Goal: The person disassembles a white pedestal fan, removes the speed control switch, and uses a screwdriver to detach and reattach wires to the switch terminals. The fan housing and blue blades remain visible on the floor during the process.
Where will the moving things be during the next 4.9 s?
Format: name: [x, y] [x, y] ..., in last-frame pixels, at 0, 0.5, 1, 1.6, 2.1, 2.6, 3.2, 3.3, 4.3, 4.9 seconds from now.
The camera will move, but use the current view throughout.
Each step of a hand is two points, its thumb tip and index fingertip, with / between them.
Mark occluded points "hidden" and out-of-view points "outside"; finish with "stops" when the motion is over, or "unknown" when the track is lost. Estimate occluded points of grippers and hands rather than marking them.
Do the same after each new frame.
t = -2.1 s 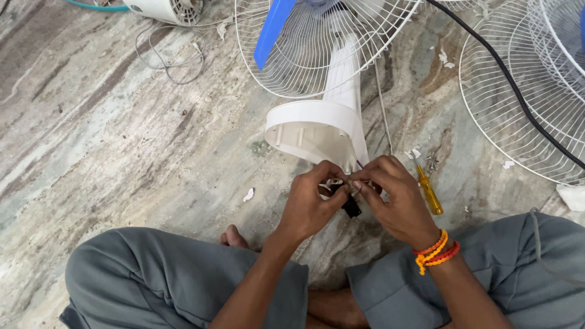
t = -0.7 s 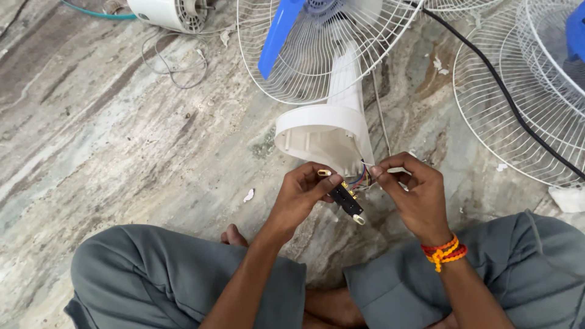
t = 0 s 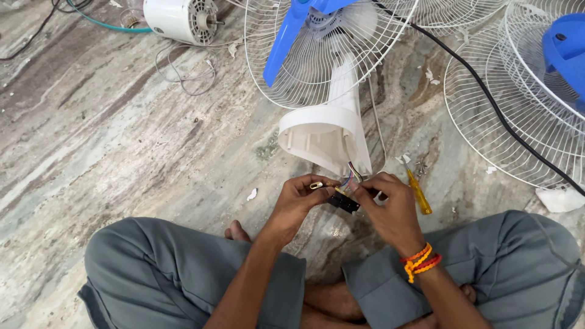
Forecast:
left hand: [330, 191]/[335, 183] [341, 196]/[342, 191] [336, 196]/[342, 199] [341, 199]/[344, 202] [347, 202]/[344, 202] [348, 209]/[343, 203] [341, 201]/[340, 192] [337, 194]/[340, 187] [331, 192]/[332, 184] [335, 195]/[335, 182]
right hand: [354, 188]/[357, 186] [354, 190]/[349, 190] [355, 191]/[350, 190] [350, 201]/[347, 191] [350, 193]/[349, 187] [356, 191]/[353, 183] [349, 196]/[349, 190] [351, 196]/[347, 187] stops

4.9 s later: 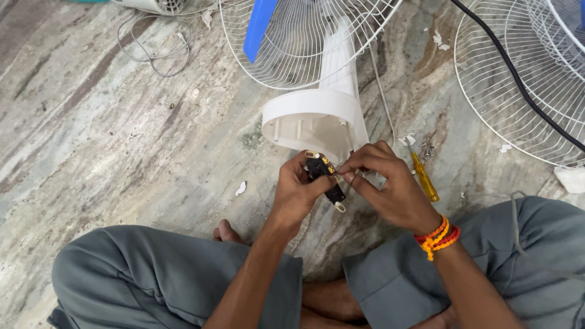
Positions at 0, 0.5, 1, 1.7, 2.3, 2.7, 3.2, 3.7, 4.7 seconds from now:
black speed control switch: [325, 179] [327, 179] [327, 181] [328, 179] [330, 179] [334, 177] [340, 175] [333, 174] [343, 176]
left hand: [332, 178]/[331, 164] [336, 182]/[331, 166] [335, 182]/[332, 166] [336, 179]/[331, 164] [337, 180]/[332, 161] [341, 177]/[333, 158] [346, 179]/[336, 154] [339, 177]/[327, 156] [348, 179]/[338, 158]
right hand: [348, 179]/[341, 172] [344, 179]/[344, 172] [347, 184]/[341, 172] [348, 182]/[343, 172] [349, 185]/[343, 172] [347, 182]/[347, 173] [354, 168]/[354, 171] [353, 175]/[349, 166] [357, 159]/[351, 159]

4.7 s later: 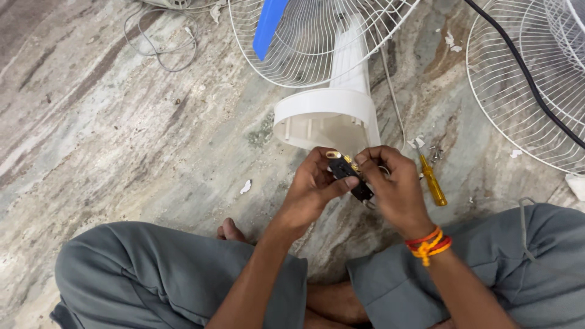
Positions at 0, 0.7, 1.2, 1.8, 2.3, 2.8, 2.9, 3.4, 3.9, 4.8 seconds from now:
left hand: [355, 180]/[345, 159] [348, 183]/[341, 159] [357, 191]/[345, 168] [351, 182]/[340, 162] [350, 184]/[340, 162] [357, 192]/[347, 168] [359, 194]/[348, 169] [344, 174]/[338, 156] [351, 184]/[345, 161] [351, 184]/[343, 166]
right hand: [364, 160]/[358, 160] [362, 177]/[363, 171] [364, 177]/[362, 173] [372, 170]/[375, 169] [367, 168]/[365, 168] [363, 173]/[362, 170] [364, 173]/[363, 171] [358, 168]/[357, 165] [366, 174]/[362, 165] [364, 175]/[363, 164]

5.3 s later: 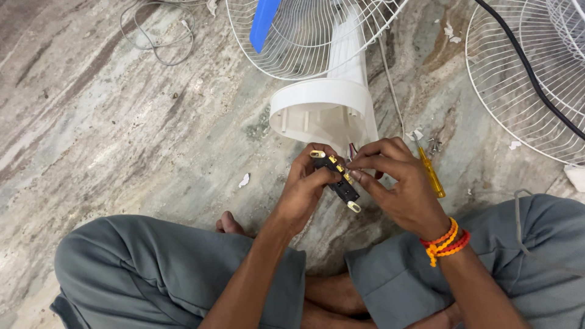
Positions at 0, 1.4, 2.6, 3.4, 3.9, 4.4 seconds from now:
bundle of colored fan wires: [352, 153] [354, 152] [355, 154] [367, 162] [369, 160] [372, 160]
right hand: [355, 177]/[351, 167] [356, 173]/[354, 162] [352, 175]/[348, 170] [377, 155]/[370, 153] [368, 173]/[364, 167] [373, 160]/[374, 149]

